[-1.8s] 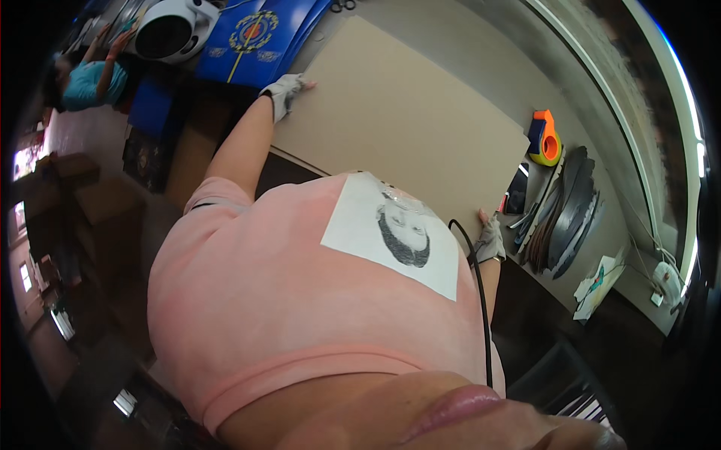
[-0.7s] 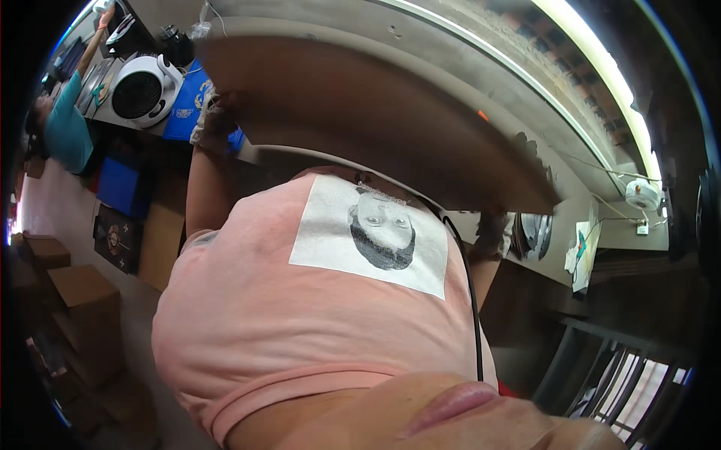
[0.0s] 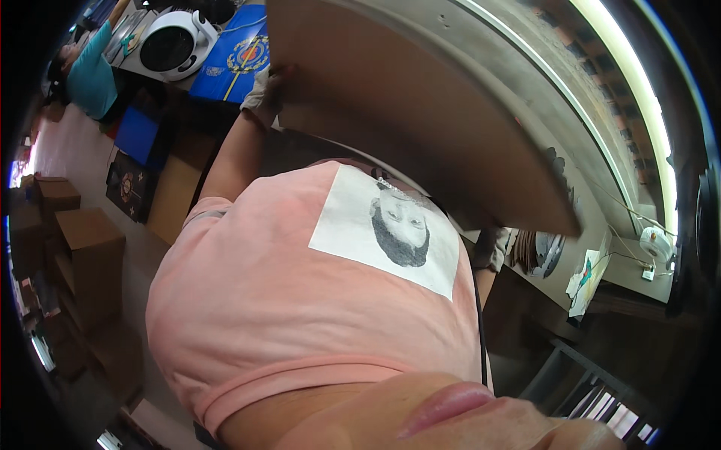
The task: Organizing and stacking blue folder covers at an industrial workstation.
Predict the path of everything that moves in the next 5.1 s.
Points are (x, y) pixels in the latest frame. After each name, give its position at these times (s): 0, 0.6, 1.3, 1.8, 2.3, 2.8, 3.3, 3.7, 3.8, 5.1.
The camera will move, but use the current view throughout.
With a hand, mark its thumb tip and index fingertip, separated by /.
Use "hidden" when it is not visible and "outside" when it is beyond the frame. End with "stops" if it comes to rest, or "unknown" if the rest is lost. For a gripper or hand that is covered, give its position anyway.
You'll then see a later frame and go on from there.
stack of unfolded covers with tan backs: (417, 107) (385, 129) (374, 117) stops
blue folder cover with gold emblem: hidden (383, 128) (363, 106) (363, 106) (363, 106) (363, 106) (363, 106) (378, 129) (377, 127) (388, 134)
left hand: (291, 66)/(291, 59) (313, 87)/(301, 90) (181, 115)/(177, 104) (168, 44)/(166, 18) (175, 37)/(170, 16) (167, 36)/(165, 17) (278, 122)/(272, 91) (303, 128)/(288, 101) (297, 124)/(285, 98) (379, 106)/(375, 84)
right hand: (488, 200)/(482, 202) (473, 184)/(471, 187) (387, 149)/(404, 127) (295, 105)/(312, 78) (294, 114)/(312, 83) (332, 125)/(357, 105) (436, 200)/(465, 206) (374, 170)/(391, 142) (370, 166)/(386, 139) (367, 157)/(371, 167)

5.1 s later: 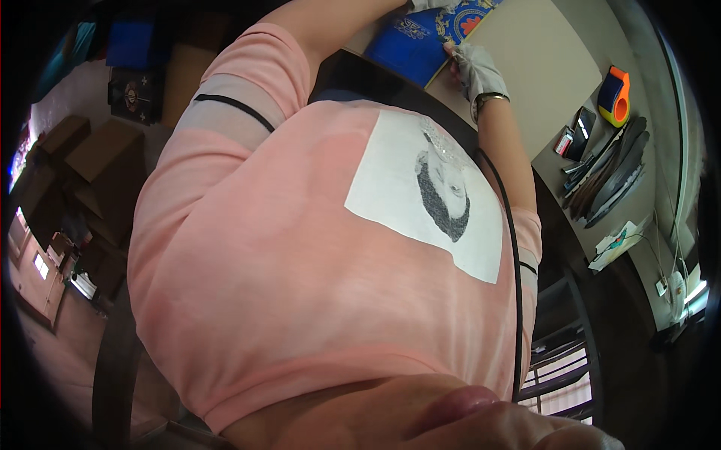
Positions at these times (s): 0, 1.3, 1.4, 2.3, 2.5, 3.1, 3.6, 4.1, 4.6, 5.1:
blue folder cover with gold emblem: (484, 34) (451, 54) (452, 54) (445, 64) (449, 66) (450, 61) (466, 40) (484, 24) (482, 29) (484, 35)
left hand: outside (415, 49)/(425, 10) (414, 49)/(424, 9) (409, 49)/(416, 7) (412, 50)/(419, 8) (412, 50)/(418, 9) outside (452, 8)/outside outside outside
right hand: (444, 46)/(447, 59) (444, 46)/(446, 61) (443, 48)/(447, 62) (449, 64)/(448, 72) (467, 78)/(466, 87) (434, 59)/(471, 43) (433, 57)/(465, 43) (430, 62)/(465, 47) (430, 65)/(460, 49) (429, 64)/(459, 49)

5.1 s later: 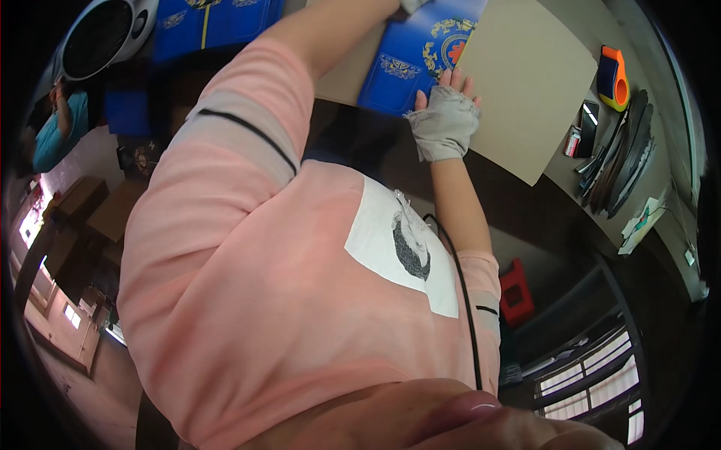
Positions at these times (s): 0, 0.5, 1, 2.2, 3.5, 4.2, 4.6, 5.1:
blue folder cover with gold emblem: (467, 54) (465, 47) (461, 55) (439, 51) (444, 81) (434, 81) (428, 83) (426, 83)
left hand: outside (374, 51)/(360, 18) outside (401, 2)/outside (428, 58)/(449, 31) (426, 63)/(448, 35) (426, 65)/(444, 40) (427, 62)/(441, 42)
right hand: (420, 94)/(447, 71) (415, 88)/(444, 63) (411, 106)/(439, 79) (536, 141)/(540, 145) (449, 79)/(473, 51) (434, 76)/(456, 45) (431, 75)/(455, 45) (427, 73)/(453, 45)

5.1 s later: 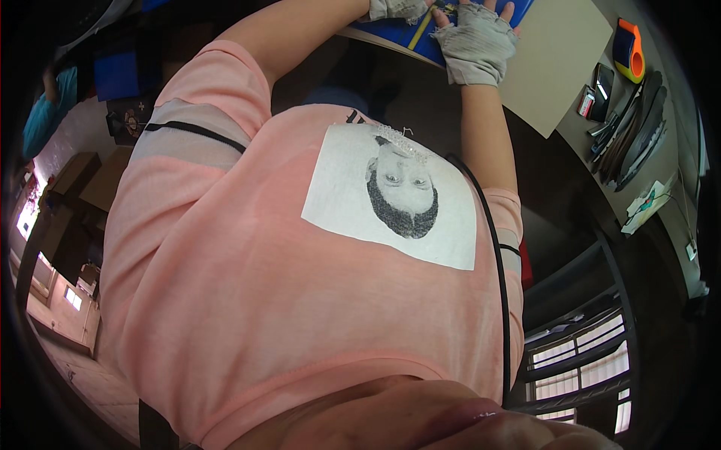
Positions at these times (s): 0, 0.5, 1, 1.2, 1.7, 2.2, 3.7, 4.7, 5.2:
blue folder cover with gold emblem: (437, 20) (430, 29) (445, 34) (447, 26) outside outside (456, 16) hidden outside
left hand: outside (429, 15)/outside (429, 16)/outside (434, 17)/outside (423, 16)/outside (424, 23)/outside (433, 18)/outside outside outside
right hand: (438, 12)/outside (466, 20)/(486, 7) (467, 49)/(500, 34) (460, 49)/(495, 31) (474, 26)/(502, 5) unknown

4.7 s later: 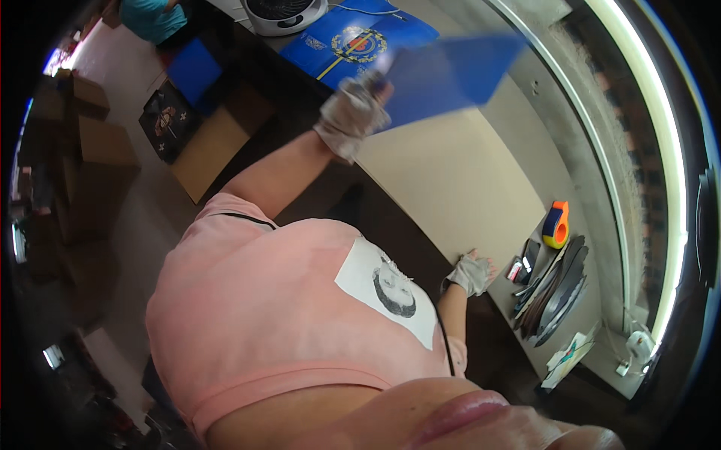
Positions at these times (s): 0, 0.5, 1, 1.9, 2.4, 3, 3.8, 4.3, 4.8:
blue folder cover with gold emblem: (439, 79) (362, 48) (348, 82) stops
blue folder cover with gold emblem: (451, 180) (451, 180) (451, 180) (447, 174) (455, 182) (454, 191) (435, 199) (428, 209) (429, 209)
left hand: (397, 90)/(389, 85) (317, 87)/(344, 69) (386, 141)/(390, 113) (386, 122)/(380, 113) (428, 119)/(430, 97) (454, 174)/(463, 160) (427, 152)/(443, 145) (422, 184)/(438, 163) (426, 180)/(440, 160)
right hand: (476, 250)/(491, 263) (471, 245)/(492, 254) (468, 217)/(491, 220) (469, 213)/(491, 217) (468, 214)/(489, 218) (445, 186)/(444, 198) (446, 181)/(442, 192) stops

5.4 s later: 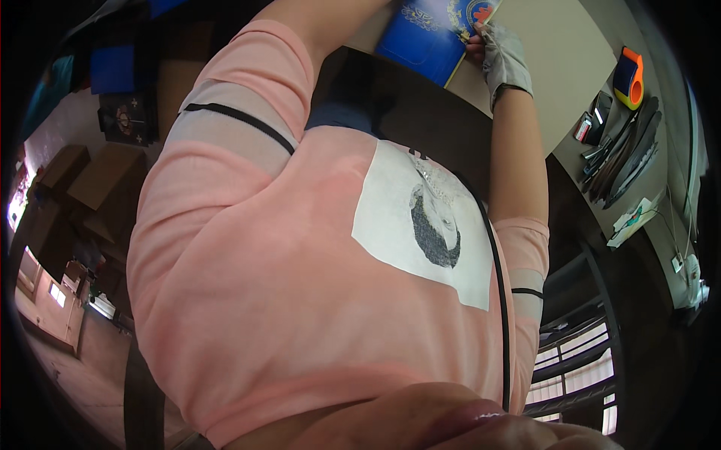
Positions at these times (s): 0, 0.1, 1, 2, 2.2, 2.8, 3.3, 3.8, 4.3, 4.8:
blue folder cover with gold emblem: (482, 28) (479, 21) (461, 30) (495, 21) (503, 26) (508, 34) (495, 15) (495, 27) (490, 43) (474, 44)
left hand: outside outside (355, 17)/(349, 6) (394, 62)/(417, 36) (399, 64)/(421, 42) outside outside (410, 19)/outside (458, 34)/(466, 6) (445, 34)/(451, 0)
right hand: (475, 22)/(474, 29) (472, 18)/(471, 26) (446, 42)/(458, 28) (451, 53)/(444, 41) (471, 44)/(462, 41) (465, 49)/(468, 44) (462, 37)/(469, 42) (465, 27)/(472, 33) (514, 70)/(545, 62) (483, 80)/(520, 69)

